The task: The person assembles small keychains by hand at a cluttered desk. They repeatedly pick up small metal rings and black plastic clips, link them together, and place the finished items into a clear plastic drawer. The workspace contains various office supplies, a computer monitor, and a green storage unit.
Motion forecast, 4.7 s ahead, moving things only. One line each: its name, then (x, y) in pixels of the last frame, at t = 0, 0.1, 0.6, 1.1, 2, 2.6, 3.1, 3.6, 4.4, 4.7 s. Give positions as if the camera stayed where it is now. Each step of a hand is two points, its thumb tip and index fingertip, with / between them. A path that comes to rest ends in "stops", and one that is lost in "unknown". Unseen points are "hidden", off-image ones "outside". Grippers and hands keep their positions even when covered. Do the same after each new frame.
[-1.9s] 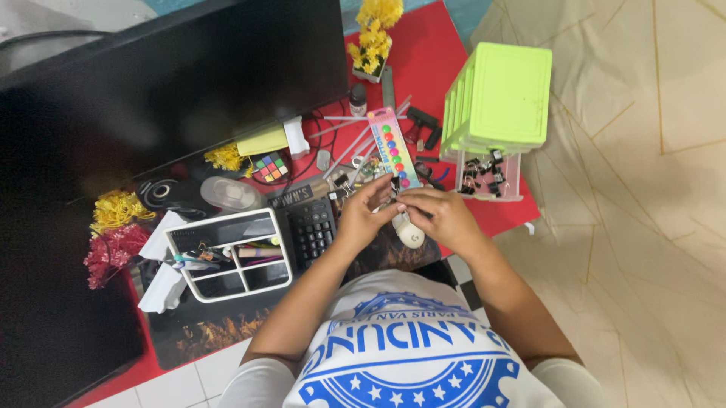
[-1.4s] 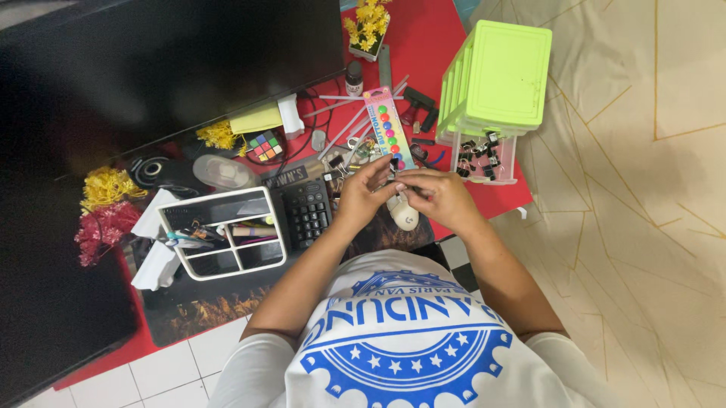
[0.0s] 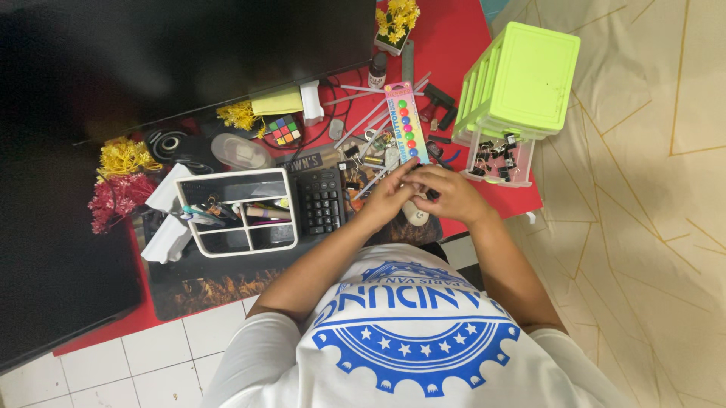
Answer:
black binder clip: (432, 194) (433, 192) (431, 183) (420, 175) hidden hidden hidden (428, 183) stops
left hand: (416, 187)/(417, 159) (405, 185)/(415, 160) (416, 185)/(422, 167) (417, 185)/(418, 163) (418, 193)/(424, 185) (417, 190)/(423, 186) (418, 186)/(422, 190) (410, 178)/(422, 172) (418, 185)/(426, 179) (425, 187)/(432, 174)
right hand: (415, 198)/(406, 180) (416, 195)/(411, 179) (423, 187)/(423, 176) (420, 189)/(425, 176) (419, 186)/(417, 170) (416, 185)/(419, 173) (420, 193)/(422, 181) (438, 188)/(445, 183) (441, 184)/(431, 173) (447, 181)/(440, 179)

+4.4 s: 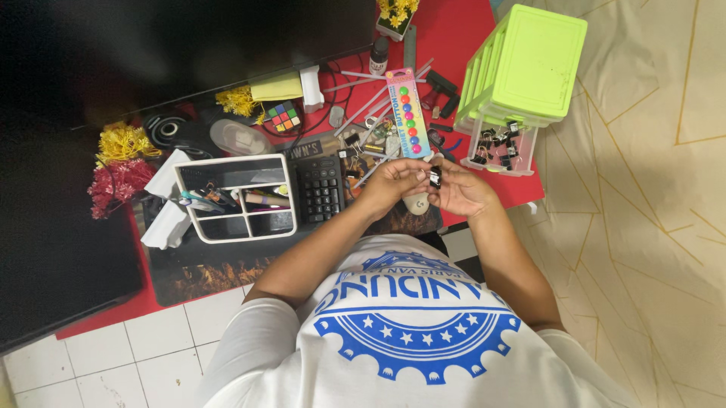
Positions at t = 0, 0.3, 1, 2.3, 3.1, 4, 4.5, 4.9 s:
black binder clip: (436, 177) (435, 176) (485, 155) hidden hidden hidden hidden hidden
left hand: (420, 174)/(429, 168) (427, 177)/(435, 164) (423, 182)/(434, 172) (453, 171)/(456, 166) (357, 145)/(361, 136) (347, 163)/(343, 140) (363, 168)/(363, 153) (370, 171)/(376, 162)
right hand: (444, 174)/(434, 162) (450, 171)/(442, 168) (487, 150)/(488, 143) (470, 177)/(467, 165) (411, 170)/(399, 165) (353, 168)/(360, 158) (370, 167)/(368, 155) (375, 186)/(363, 166)

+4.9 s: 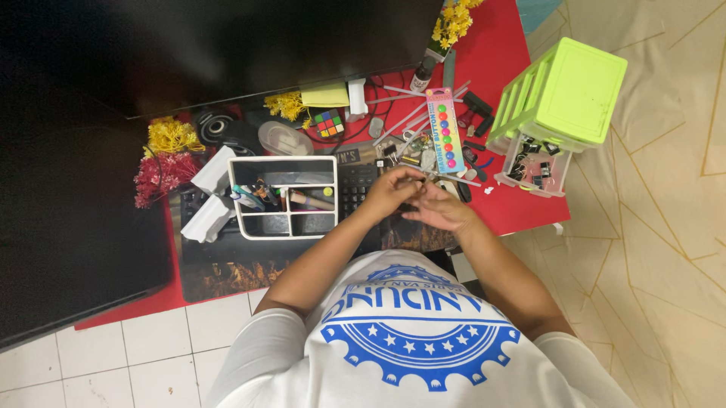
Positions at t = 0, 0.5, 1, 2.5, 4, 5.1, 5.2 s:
black binder clip: (421, 185) (418, 188) (423, 197) (440, 201) (517, 185) stops
left hand: (418, 185)/(424, 177) (416, 194)/(422, 180) (425, 207)/(430, 189) (435, 209)/(441, 195) (512, 211)/(517, 173) (496, 201)/(497, 163) (492, 203)/(494, 170)
right hand: (423, 200)/(411, 180) (428, 183)/(417, 178) (437, 185)/(433, 193) (449, 198)/(461, 188) (534, 189)/(540, 189) (520, 191)/(526, 172) (520, 193)/(517, 179)

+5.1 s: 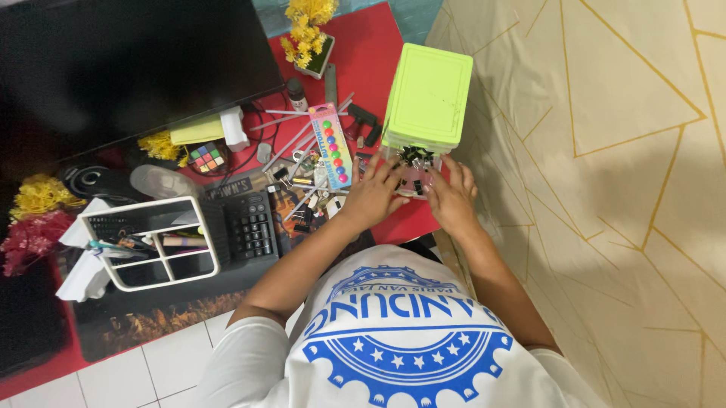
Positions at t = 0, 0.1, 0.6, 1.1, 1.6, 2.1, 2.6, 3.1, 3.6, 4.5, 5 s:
black binder clip: hidden hidden hidden hidden (281, 176) (303, 169) (352, 169) (369, 174) (377, 180) (403, 193) (412, 188)
left hand: (406, 203)/(402, 167) (404, 205)/(401, 173) (373, 205)/(371, 166) (293, 198)/(286, 177) (282, 203)/(273, 182) (301, 174)/(307, 170) (350, 173)/(353, 168) (367, 176)/(370, 170) (374, 178)/(375, 174) (394, 196)/(398, 189) (404, 207)/(408, 183)
right hand: (427, 190)/(429, 171) (427, 192)/(423, 178) (404, 203)/(401, 198) (323, 203)/(313, 198) (283, 165)/(281, 160) (311, 181)/(307, 173) (370, 195)/(361, 182) (385, 201)/(377, 187) (394, 203)/(384, 190) (410, 182)/(405, 174) (424, 177)/(421, 169)

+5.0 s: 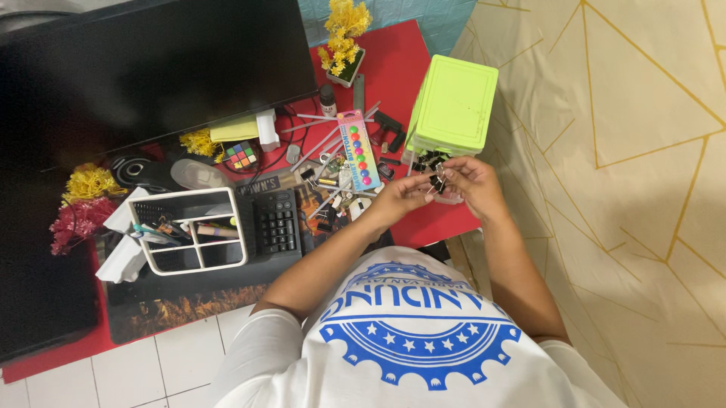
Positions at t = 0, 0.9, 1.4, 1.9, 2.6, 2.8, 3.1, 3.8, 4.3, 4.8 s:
black binder clip: hidden hidden hidden hidden hidden hidden hidden hidden (348, 211) (372, 195)
left hand: (429, 199)/(432, 177) (420, 182)/(425, 167) (425, 206)/(427, 186) (424, 211)/(423, 185) (368, 195)/(369, 172) (330, 204)/(322, 178) (313, 219)/(305, 195) (311, 230)/(308, 205) (344, 210)/(347, 197) (368, 202)/(372, 181)
right hand: (448, 171)/(446, 164) (443, 175)/(438, 173) (445, 180)/(445, 174) (447, 206)/(438, 193) (427, 200)/(420, 190) (384, 203)/(376, 197) (344, 207)/(336, 200) (338, 225)/(333, 213) (341, 213)/(336, 198) (375, 199)/(374, 188)

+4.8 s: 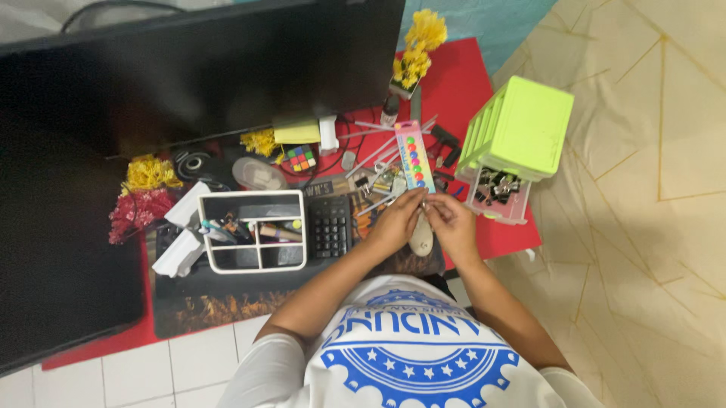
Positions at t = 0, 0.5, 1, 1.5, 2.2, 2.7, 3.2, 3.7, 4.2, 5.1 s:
black binder clip: (424, 204) (459, 203) (480, 200) (482, 204) (486, 195) (484, 196) (482, 195) (487, 198) hidden hidden
left hand: (420, 211)/(426, 190) (445, 209)/(463, 184) (470, 202)/(488, 177) (466, 207)/(486, 185) (481, 195)/(484, 178) (469, 188)/(474, 178) (473, 196)/(478, 184) (461, 205)/(473, 194) (464, 212)/(469, 190) (457, 217)/(469, 192)
right hand: (426, 208)/(426, 197) (464, 210)/(459, 198) (485, 206)/(481, 194) (484, 208)/(484, 198) (498, 198)/(502, 192) (498, 200)/(503, 195) (495, 204)/(494, 192) (508, 214)/(506, 207) (500, 218)/(496, 210) (489, 213)/(484, 201)

